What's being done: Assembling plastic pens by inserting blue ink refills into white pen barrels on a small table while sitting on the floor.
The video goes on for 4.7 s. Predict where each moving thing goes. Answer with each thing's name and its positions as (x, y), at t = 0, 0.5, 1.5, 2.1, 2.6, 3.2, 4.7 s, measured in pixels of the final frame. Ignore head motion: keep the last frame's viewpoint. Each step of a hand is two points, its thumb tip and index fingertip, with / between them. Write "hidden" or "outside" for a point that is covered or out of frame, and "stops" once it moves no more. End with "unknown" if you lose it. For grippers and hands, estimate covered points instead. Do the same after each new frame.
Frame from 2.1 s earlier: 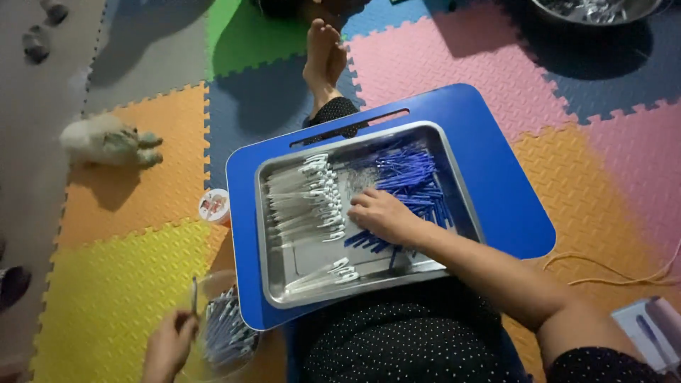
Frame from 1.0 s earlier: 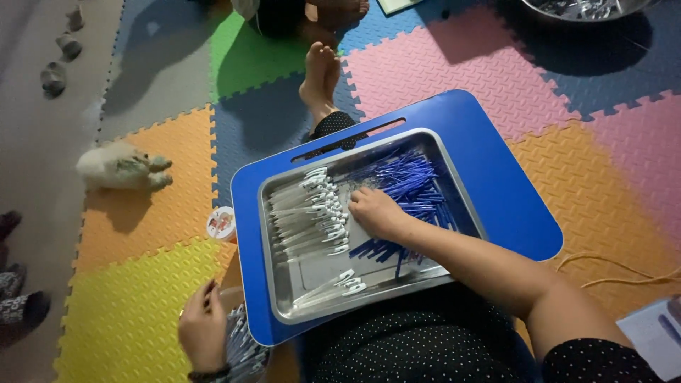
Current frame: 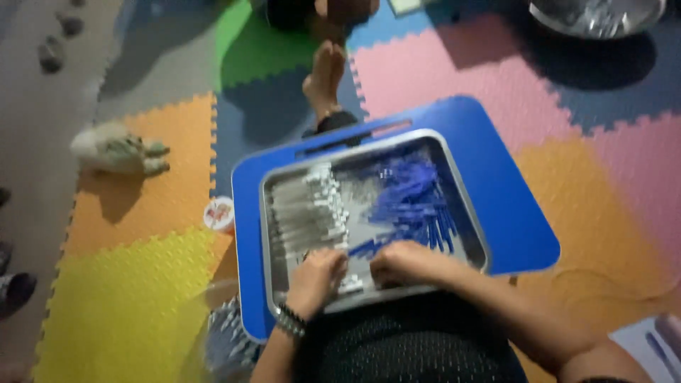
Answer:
clear pen barrel with white clip: hidden (348, 233) (360, 243) (355, 243) (345, 241) (346, 242) (346, 229)
left hand: (342, 264)/(342, 256) (356, 221)/(352, 211) (359, 227)/(359, 218) (351, 224)/(356, 210) (343, 223)/(344, 204) (351, 226)/(352, 209) (350, 232)/(348, 207)
right hand: (378, 277)/(378, 271) (363, 199)/(365, 189) (361, 214)/(365, 208) (390, 189)/(387, 183) (403, 180)/(408, 179) (390, 178)/(382, 184) (362, 204)/(357, 200)

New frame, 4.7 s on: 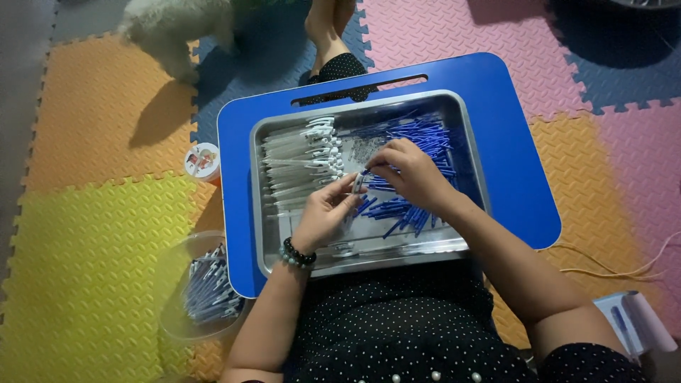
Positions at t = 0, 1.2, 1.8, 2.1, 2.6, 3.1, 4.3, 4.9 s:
clear pen barrel with white clip: (354, 195) (356, 182) (357, 181) (336, 174) (193, 281) hidden hidden hidden
left hand: (358, 197)/(358, 171) (356, 190)/(356, 182) (354, 190)/(356, 185) (330, 189)/(332, 177) (191, 296)/(189, 295) (304, 245)/(309, 235) (363, 202)/(359, 172) (358, 198)/(354, 171)
right hand: (376, 168)/(370, 164) (379, 152)/(375, 154) (377, 157)/(372, 157) (374, 157)/(368, 152) (370, 173)/(368, 169) stops

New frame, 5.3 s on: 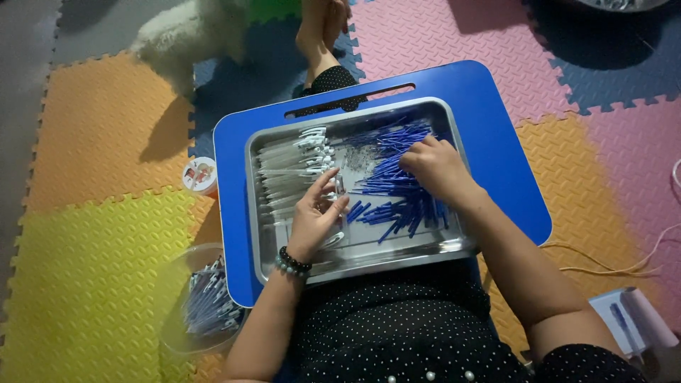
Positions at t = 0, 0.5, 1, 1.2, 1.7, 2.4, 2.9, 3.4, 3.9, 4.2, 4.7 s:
clear pen barrel with white clip: (340, 202) (348, 211) (349, 219) (348, 227) (351, 221) (344, 213) stops
blue ink refill: hidden (372, 178) (360, 196) hidden hidden hidden hidden hidden hidden hidden hidden
left hand: (346, 198)/(335, 168) (350, 202)/(349, 180) (356, 208)/(357, 190) (359, 214)/(363, 198) (351, 211)/(354, 192) (346, 206)/(342, 173) (351, 207)/(348, 178) (353, 210)/(351, 183) (351, 212)/(349, 184) (350, 213)/(350, 183) (352, 210)/(349, 190)
right hand: (402, 163)/(404, 164) (383, 169)/(384, 167) (369, 182)/(367, 184) (368, 190)/(366, 189) (354, 193)/(345, 183) (389, 210)/(388, 199) (369, 177)/(367, 179) (358, 184)/(358, 172) (360, 175)/(354, 160) (359, 174)/(354, 164) (357, 180)/(353, 172)

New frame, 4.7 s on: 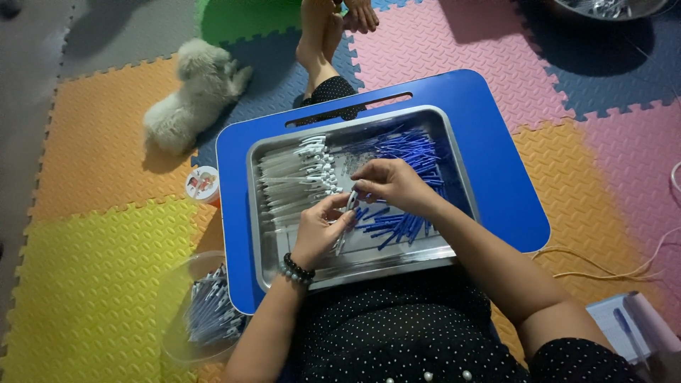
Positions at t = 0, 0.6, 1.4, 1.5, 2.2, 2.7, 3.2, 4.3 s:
clear pen barrel with white clip: (347, 216) (350, 200) (343, 189) hidden hidden hidden hidden hidden
clear pen barrel with white clip: hidden hidden (318, 258) (318, 258) (318, 258) (318, 258) hidden (349, 208)
left hand: (353, 214)/(350, 195) (350, 208)/(351, 199) (337, 206)/(338, 195) (303, 207)/(301, 191) (207, 325)/(196, 297) (253, 251)/(253, 238) (341, 228)/(345, 205) (350, 214)/(343, 177)
right hand: (358, 185)/(354, 177) (369, 167)/(365, 167) (367, 169)/(361, 166) (365, 174)/(362, 167) (364, 181)/(367, 183) (361, 187)/(365, 187) (368, 171)/(364, 162) (374, 197)/(374, 187)

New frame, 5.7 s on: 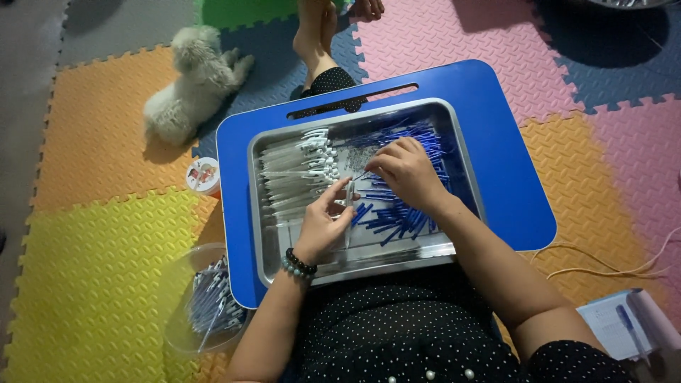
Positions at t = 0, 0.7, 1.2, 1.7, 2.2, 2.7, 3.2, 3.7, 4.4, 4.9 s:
right hand: (371, 168)/(368, 166) (372, 176)/(367, 165) (381, 199)/(382, 195) (367, 181)/(357, 151) (364, 182)/(357, 153) (369, 176)/(361, 147) (372, 166)/(363, 146) (371, 166)/(362, 145) (367, 174)/(361, 165) (364, 186)/(363, 182)

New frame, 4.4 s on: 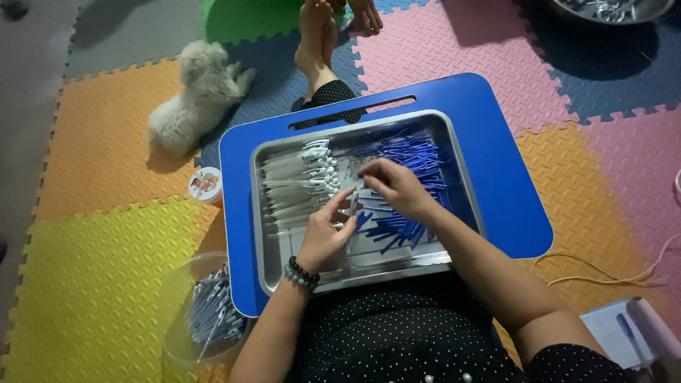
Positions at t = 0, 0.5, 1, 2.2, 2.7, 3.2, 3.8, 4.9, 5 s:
clear pen barrel with white clip: (351, 217) (351, 214) (357, 223) (360, 195) (358, 194) (357, 192) (209, 289) hidden hidden
left hand: (353, 219)/(352, 187) (350, 219)/(353, 191) (360, 222)/(360, 196) (357, 213)/(359, 200) (353, 208)/(355, 199) (350, 206)/(352, 198) (205, 305)/(208, 296) (325, 228)/(327, 226) (322, 228)/(326, 224)
right hand: (366, 181)/(360, 173) (363, 193)/(362, 188) (361, 187)/(359, 160) (376, 159)/(375, 156) (372, 168)/(372, 168) (373, 166)/(368, 163) (373, 186)/(371, 182) (365, 179)/(366, 175) (366, 178)/(366, 172)

